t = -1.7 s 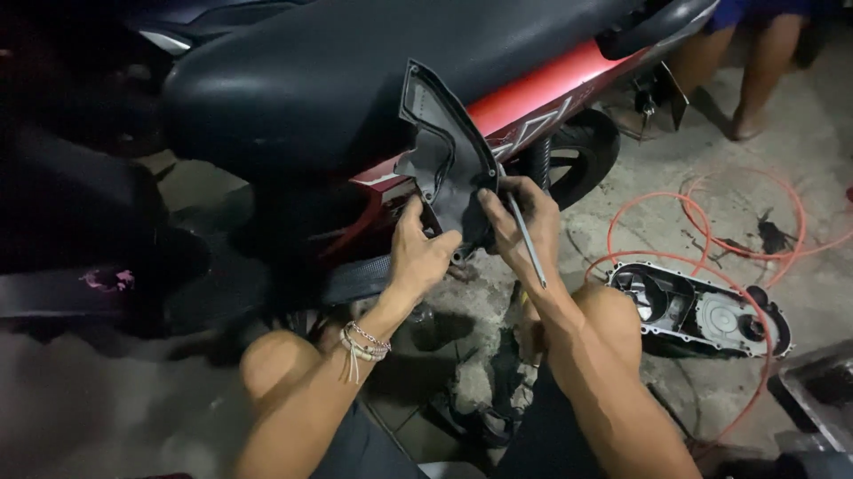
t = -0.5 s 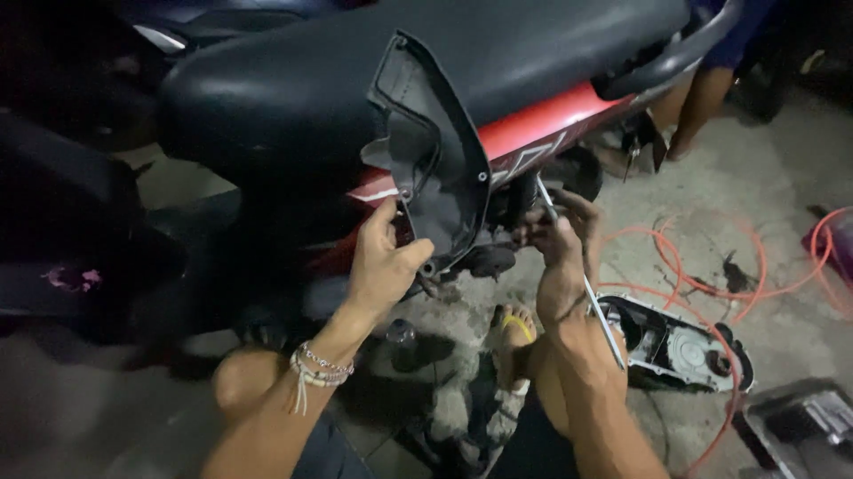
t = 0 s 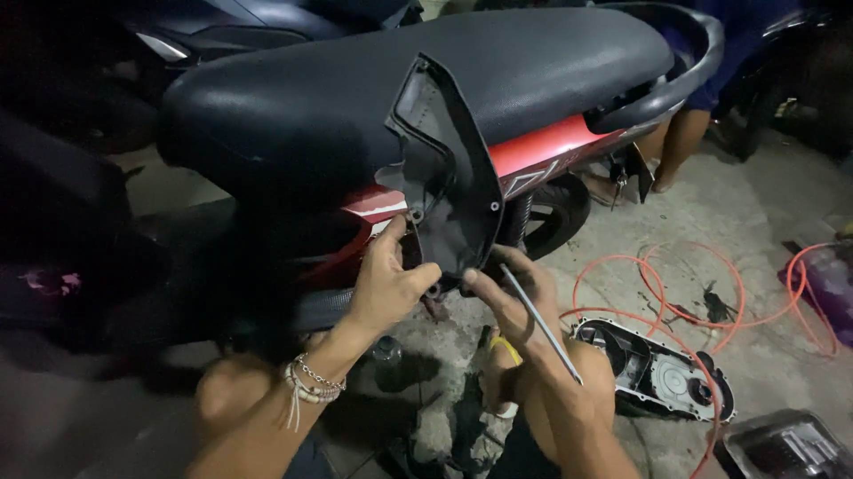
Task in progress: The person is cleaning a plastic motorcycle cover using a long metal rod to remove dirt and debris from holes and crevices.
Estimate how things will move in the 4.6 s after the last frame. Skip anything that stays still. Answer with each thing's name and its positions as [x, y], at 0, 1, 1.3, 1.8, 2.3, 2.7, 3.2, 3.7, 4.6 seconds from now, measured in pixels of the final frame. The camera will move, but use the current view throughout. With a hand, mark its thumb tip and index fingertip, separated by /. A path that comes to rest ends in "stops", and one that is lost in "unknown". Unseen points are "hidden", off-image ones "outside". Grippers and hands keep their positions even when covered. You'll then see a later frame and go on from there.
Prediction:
black plastic motorcycle cover: [444, 173] [545, 175] [549, 306] [529, 210] [510, 233] [449, 200] [429, 200] [409, 199] [472, 314]
long metal rod: [541, 323] [545, 328] [536, 323] [531, 329] [543, 307] [543, 301] [552, 298] [561, 306] [603, 309]
left hand: [434, 276]/[434, 239] [475, 268]/[455, 232] [454, 270]/[453, 225] [443, 267]/[447, 248] [444, 291]/[452, 244] [448, 278]/[451, 264] [431, 252]/[430, 237] [449, 227]/[449, 235] [450, 282]/[452, 243]
right hand: [461, 276]/[473, 250] [484, 251]/[501, 239] [474, 264]/[487, 257] [453, 269]/[481, 243] [449, 279]/[451, 285] [455, 277]/[470, 274] [466, 273]/[474, 271] [478, 253]/[479, 242] [547, 245]/[544, 248]

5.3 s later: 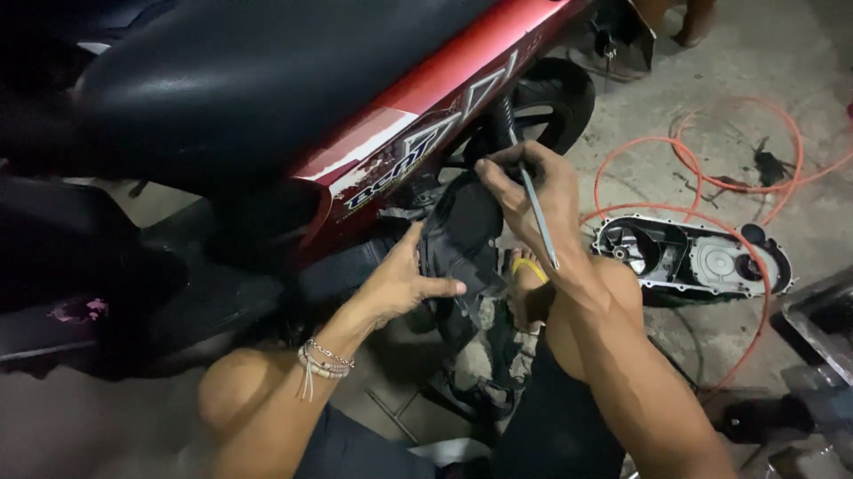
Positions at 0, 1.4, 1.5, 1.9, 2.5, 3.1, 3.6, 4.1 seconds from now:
black plastic motorcycle cover: [461, 253] [407, 197] [412, 202] [422, 199] [421, 202] [410, 195] stops
long metal rod: [533, 202] [544, 262] [520, 272] [502, 268] [512, 265] [549, 248] [497, 271] [510, 265]
left hand: [453, 290]/[427, 226] [406, 227]/[388, 183] [403, 226]/[388, 187] [401, 231]/[369, 183] [397, 232]/[378, 183] [405, 212]/[373, 173] [395, 204]/[363, 161] [397, 205]/[368, 162]
right hand: [481, 156]/[490, 156] [463, 234]/[467, 213] [439, 243]/[444, 228] [431, 230]/[435, 223] [441, 231]/[441, 224] [466, 211]/[463, 195] [435, 225]/[439, 219] [440, 232]/[441, 214]

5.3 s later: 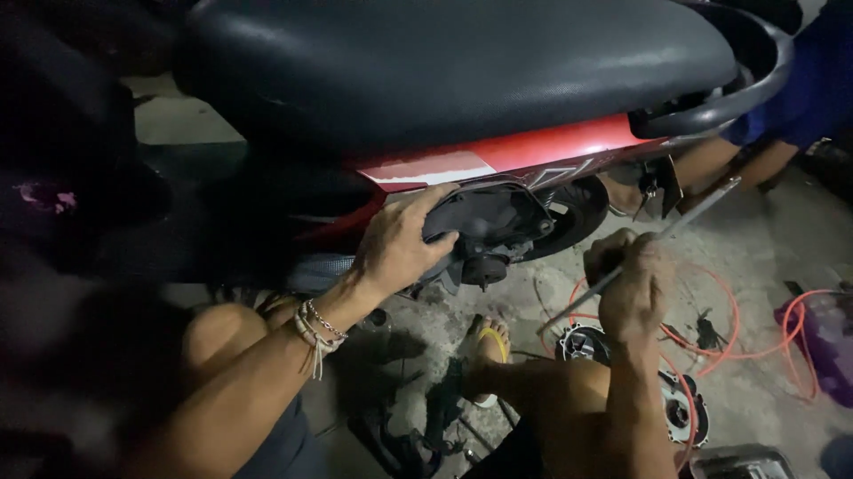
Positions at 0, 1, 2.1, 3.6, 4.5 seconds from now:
black plastic motorcycle cover: [469, 226] [468, 231] [469, 237] [479, 220] [483, 273]
long metal rod: [640, 254] [594, 242] [586, 253] [570, 256] [544, 256]
left hand: [457, 233]/[457, 186] [453, 241]/[456, 191] [452, 240]/[454, 191] [472, 240]/[438, 199] [495, 269]/[471, 221]
right hand: [653, 241]/[611, 264] [580, 228]/[567, 237] [565, 242]/[555, 247] [533, 220]/[558, 215] [509, 220]/[517, 209]

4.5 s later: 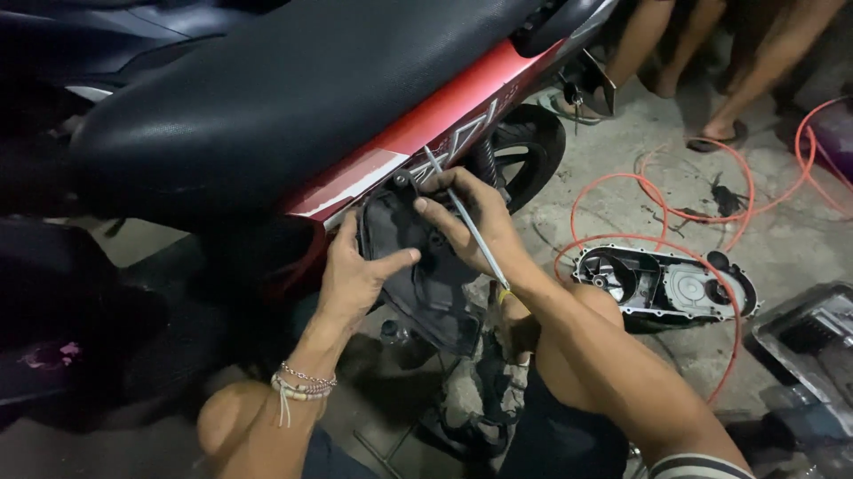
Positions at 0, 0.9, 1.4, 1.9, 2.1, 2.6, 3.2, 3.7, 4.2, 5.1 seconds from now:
black plastic motorcycle cover: [418, 262] [397, 261] [401, 261] [406, 257] [405, 261] [409, 264] [407, 261] [409, 261] [409, 269] [398, 258]
long metal rod: [468, 221] [449, 231] [445, 234] [449, 233] [447, 235] [442, 237] [439, 237] [439, 238] [441, 240] [418, 247]
left hand: [426, 254]/[390, 218] [396, 250]/[342, 190] [394, 246]/[346, 192] [399, 249]/[347, 190] [396, 252]/[345, 191] [397, 252]/[347, 189] [398, 250]/[345, 191] [400, 253]/[347, 193] [399, 257]/[345, 194] [393, 255]/[348, 186]
right hand: [417, 204]/[423, 188] [398, 230]/[406, 207] [402, 240]/[403, 206] [408, 235]/[416, 205] [403, 234]/[416, 205] [401, 227]/[413, 206] [400, 237]/[407, 203] [401, 232]/[410, 200] [406, 231]/[409, 208] [383, 246]/[415, 217]

